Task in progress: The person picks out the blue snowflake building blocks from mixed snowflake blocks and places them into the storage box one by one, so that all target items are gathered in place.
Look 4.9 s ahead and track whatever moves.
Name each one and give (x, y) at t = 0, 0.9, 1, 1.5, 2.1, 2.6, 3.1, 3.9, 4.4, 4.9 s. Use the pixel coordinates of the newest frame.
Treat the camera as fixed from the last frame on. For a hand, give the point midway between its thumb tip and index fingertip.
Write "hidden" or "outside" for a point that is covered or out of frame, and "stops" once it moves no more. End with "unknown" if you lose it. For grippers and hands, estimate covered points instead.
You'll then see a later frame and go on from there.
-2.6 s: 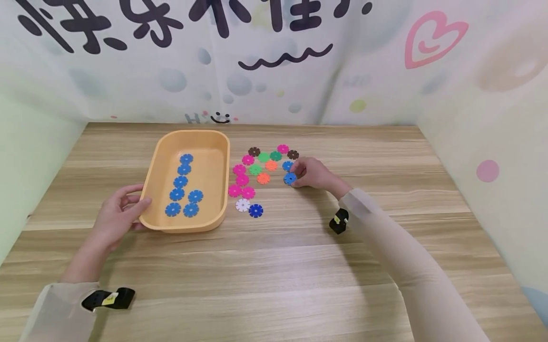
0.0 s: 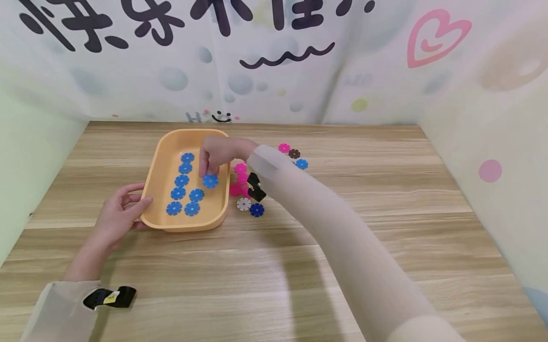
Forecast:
blue snowflake block: (211, 181) (200, 181) (201, 180) (201, 179) (190, 177) (193, 181) (200, 180) stops
right hand: (205, 174) (196, 174) (196, 174) (196, 172) (186, 171) (192, 174) (197, 173) (192, 164) (207, 157) (269, 160)

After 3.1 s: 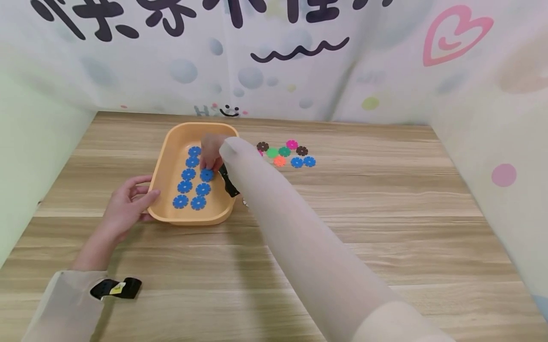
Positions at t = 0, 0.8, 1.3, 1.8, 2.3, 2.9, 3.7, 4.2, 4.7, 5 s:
right hand: (205, 168) (200, 159) (215, 152) (278, 157) (310, 161) stops

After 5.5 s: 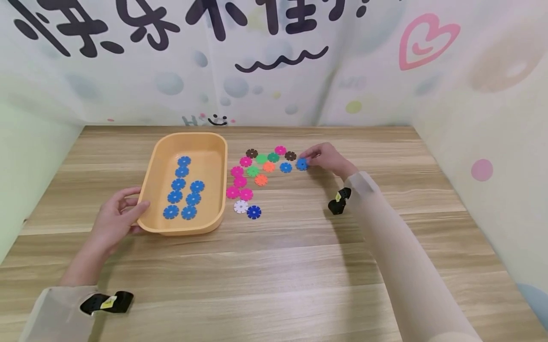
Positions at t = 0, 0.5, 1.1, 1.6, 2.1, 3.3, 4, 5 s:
blue snowflake block: (302, 164) (279, 161) (227, 167) (204, 163) (195, 160) (196, 170) (199, 172) (199, 175)
right hand: (302, 160) (278, 157) (226, 161) (201, 157) (193, 154) (193, 164) (195, 166) (189, 155)

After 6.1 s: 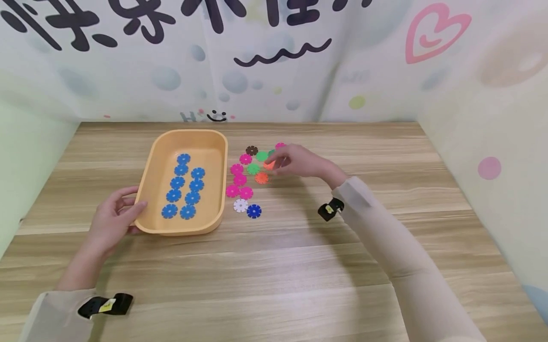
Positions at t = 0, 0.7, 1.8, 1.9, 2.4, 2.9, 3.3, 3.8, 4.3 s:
blue snowflake block: (287, 164) (287, 164) (286, 164) (286, 164) (286, 164) (285, 164) (278, 162) (246, 170) (217, 171)
right hand: (269, 170) (289, 166) (286, 164) (286, 164) (286, 164) (285, 163) (278, 158) (244, 166) (215, 166)

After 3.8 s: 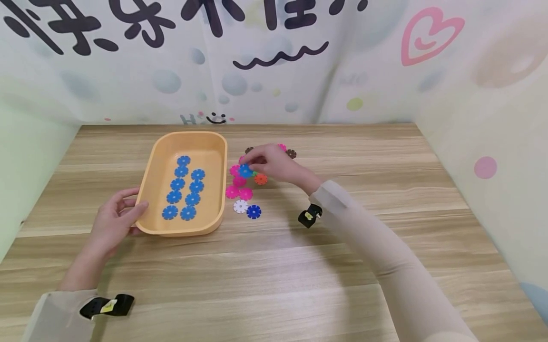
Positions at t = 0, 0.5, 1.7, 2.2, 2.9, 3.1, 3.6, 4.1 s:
blue snowflake block: (246, 171) (216, 172) (201, 157) (197, 159) (197, 160) (198, 162) stops
right hand: (243, 167) (215, 167) (199, 151) (195, 152) (194, 154) (194, 156) (194, 157) (189, 150)

